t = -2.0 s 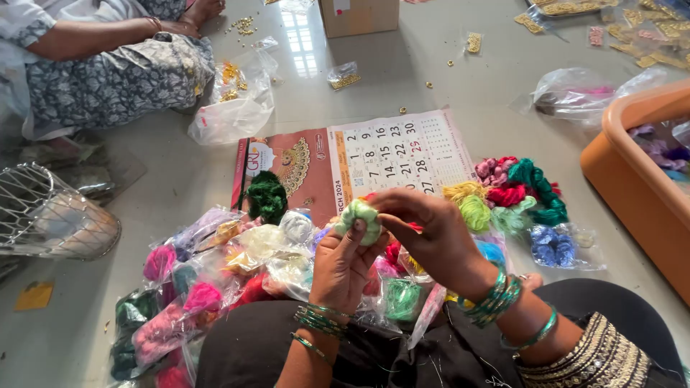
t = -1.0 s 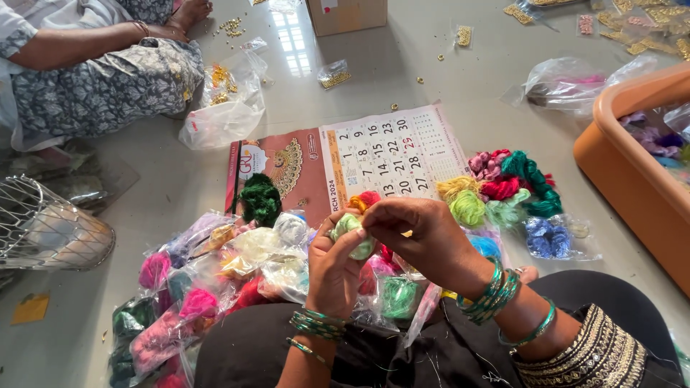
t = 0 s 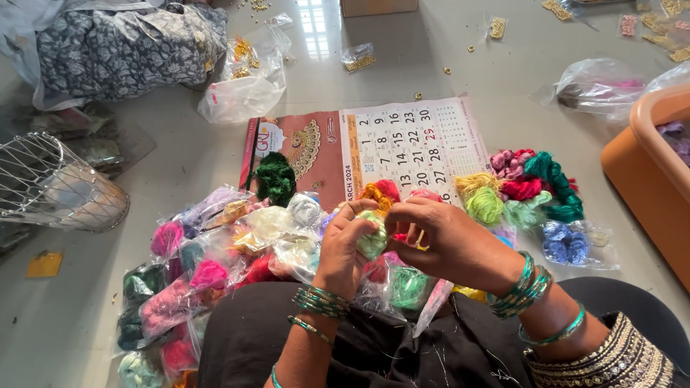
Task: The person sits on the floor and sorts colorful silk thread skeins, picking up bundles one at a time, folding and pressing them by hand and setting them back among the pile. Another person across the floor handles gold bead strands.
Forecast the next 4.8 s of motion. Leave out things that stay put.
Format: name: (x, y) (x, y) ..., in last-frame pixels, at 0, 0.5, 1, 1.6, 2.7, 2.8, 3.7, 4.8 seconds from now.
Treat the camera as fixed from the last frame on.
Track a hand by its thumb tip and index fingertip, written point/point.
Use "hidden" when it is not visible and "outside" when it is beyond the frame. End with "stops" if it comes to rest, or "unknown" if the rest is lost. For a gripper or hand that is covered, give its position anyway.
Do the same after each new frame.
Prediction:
pale mint green thread skein in a small bag: (371, 235) (367, 234) (371, 223) (372, 221) (372, 232) (370, 233) (386, 250) (317, 201)
left hand: (372, 222)/(373, 204) (367, 220)/(364, 209) (352, 213)/(366, 198) (354, 214)/(362, 195) (370, 217)/(370, 191) (369, 215)/(368, 191) (387, 251)/(388, 237) (297, 189)/(296, 191)
right hand: (391, 253)/(393, 237) (387, 250)/(383, 236) (367, 234)/(380, 224) (368, 240)/(380, 219) (396, 247)/(385, 228) (396, 252)/(380, 227) (394, 248)/(393, 239) (485, 175)/(475, 165)

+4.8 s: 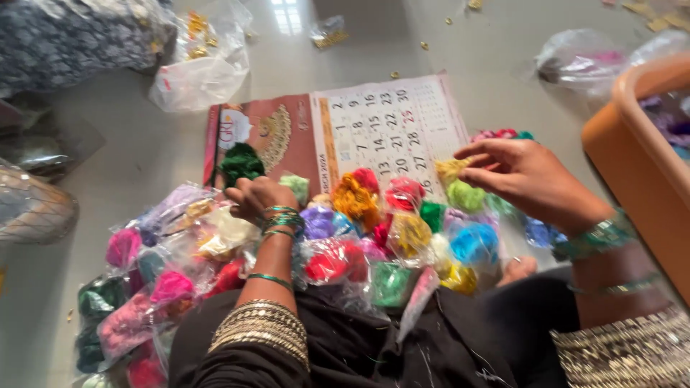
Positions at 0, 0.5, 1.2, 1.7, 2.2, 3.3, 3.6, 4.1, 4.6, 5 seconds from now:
small clear plastic bag: hidden hidden hidden hidden (605, 198) (325, 207) (340, 215) (295, 218) (367, 209) (366, 204)
left hand: (271, 189)/(269, 191) (278, 206)/(270, 200) (264, 221)/(262, 217) (274, 236)/(271, 233) (312, 227)/(313, 219) (314, 205)/(326, 205) (337, 214)/(347, 213) (296, 218)/(289, 201) (332, 214)/(345, 218) (349, 216)/(363, 225)
right hand: (468, 175)/(457, 163) (463, 189)/(453, 183) (608, 299)/(606, 279) (624, 288)/(628, 275) (611, 207)/(593, 207) (457, 132)/(455, 111) (366, 208)/(356, 193) (363, 228)/(356, 209) (386, 194)/(374, 183) (387, 191)/(376, 179)

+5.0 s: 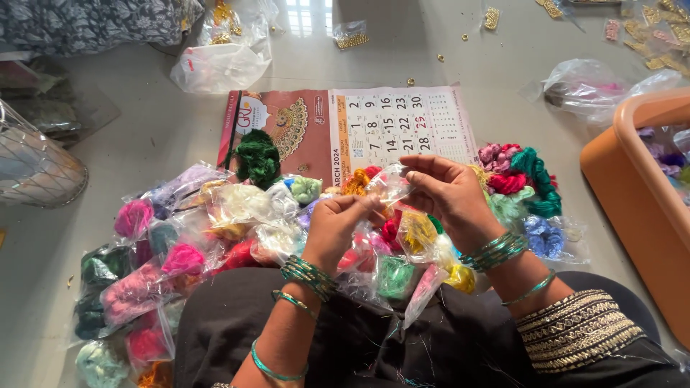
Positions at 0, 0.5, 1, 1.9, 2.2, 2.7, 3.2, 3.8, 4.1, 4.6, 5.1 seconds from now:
small clear plastic bag: (389, 186) (390, 193) (381, 209) (370, 191) (373, 192) (370, 190) (377, 198) (381, 198) (377, 191) (390, 189) (373, 193)
left hand: (371, 197)/(382, 207) (373, 202)/(376, 203) (380, 204)/(384, 204) (358, 193)/(357, 191) (357, 188)/(357, 194) (356, 188)/(357, 193) (370, 200)/(374, 200) (369, 214)/(368, 214) (380, 214)/(381, 202) (390, 216)/(396, 221) (380, 222)/(382, 220)
right hand: (413, 175)/(402, 163) (413, 173)/(397, 174) (393, 194)/(378, 199) (431, 164)/(421, 157) (409, 180)/(399, 198) (389, 202)/(377, 186) (396, 193)/(395, 193) (400, 189)/(407, 200) (404, 178)/(408, 193) (413, 172)/(419, 188) (405, 187)/(393, 188)

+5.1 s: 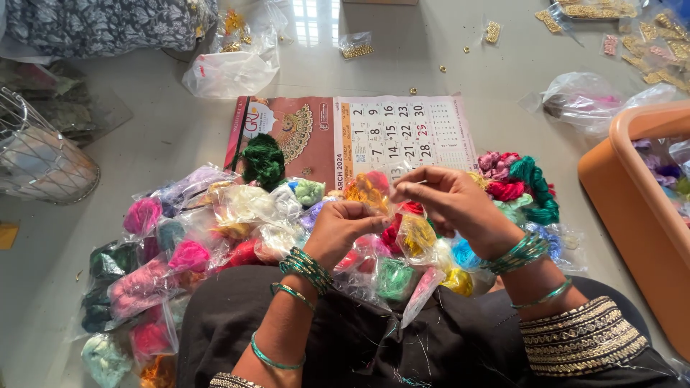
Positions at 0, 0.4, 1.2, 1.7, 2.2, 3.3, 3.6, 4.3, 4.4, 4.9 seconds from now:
lime green thread skein: (482, 197) (482, 197) (468, 206) (439, 194) (471, 144) (427, 203) (425, 199) (412, 205) (415, 202) (404, 203)
small clear plastic bag: (377, 194) (378, 185) (338, 188) (342, 190) (346, 188) (371, 192) (379, 189) (379, 192) (376, 192) (362, 191)
pale golden yellow thread skein: (477, 180) (477, 180) (477, 180) (447, 168) (455, 168) stops
left hand: (384, 222)/(386, 221) (364, 185)/(384, 202) (309, 174)/(341, 187) (311, 174)/(342, 183) (315, 174)/(335, 181) (335, 174)/(356, 183) (349, 175)/(347, 175) (377, 201)/(369, 210) (376, 200)/(368, 212) (372, 202)/(365, 214)
right hand: (409, 187)/(397, 189) (399, 211)/(387, 162) (473, 198)/(474, 197) (441, 204)/(432, 184) (479, 142)/(469, 129) (407, 188)/(393, 190) (403, 184)/(406, 192) (396, 194)/(401, 198) (397, 192)/(400, 196) (392, 209)/(381, 196)

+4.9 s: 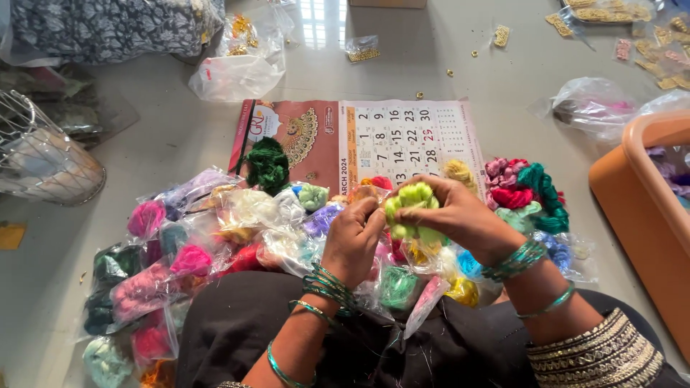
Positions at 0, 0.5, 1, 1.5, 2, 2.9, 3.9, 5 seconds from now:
lime green thread skein: (413, 211) (412, 217) (410, 216) (407, 226) (410, 232) (402, 209) (406, 210) (385, 210)
small clear plastic bag: (370, 198) (390, 225) (391, 222) (391, 228) (392, 224) (393, 218) (391, 216) (379, 209)
left hand: (380, 209)/(373, 221) (387, 213)/(386, 226) (386, 217)/(392, 225) (381, 211)/(383, 223) (399, 225)/(390, 225) (379, 209)/(379, 222) (369, 201)/(377, 197) (382, 198)/(389, 191)
right hand: (400, 217)/(389, 203) (421, 220)/(397, 199) (407, 206)/(395, 203) (408, 221)/(392, 212) (396, 230)/(374, 200) (406, 223)/(390, 193) (426, 220)/(401, 191) (413, 220)/(399, 210)

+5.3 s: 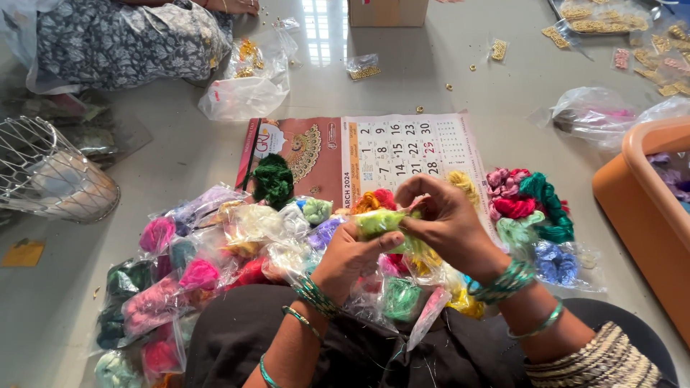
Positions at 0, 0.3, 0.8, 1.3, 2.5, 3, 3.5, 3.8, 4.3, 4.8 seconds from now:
lime green thread skein: (386, 228) (375, 223) (391, 220) (383, 214) (384, 222) (373, 205) (374, 216) (369, 211) (379, 219) (376, 221)
small clear plastic bag: (381, 228) (372, 223) (385, 221) (379, 215) (384, 222) (373, 205) (374, 216) (369, 211) (379, 219) (376, 221)
left hand: (393, 234)/(394, 228) (393, 236)/(391, 236) (388, 232)/(395, 218) (385, 229)/(382, 206) (402, 232)/(393, 203) (377, 218)/(375, 199) (382, 225)/(381, 212) (374, 217)/(377, 207) (382, 225)/(385, 218) (382, 226)/(388, 218)
right hand: (396, 219)/(396, 208) (392, 220)/(379, 208) (403, 208)/(399, 197) (409, 202)/(400, 192) (401, 211)/(402, 203) (408, 215)/(393, 205) (395, 245)/(378, 216) (392, 245)/(383, 206) (393, 244)/(377, 208) (392, 239)/(380, 209)

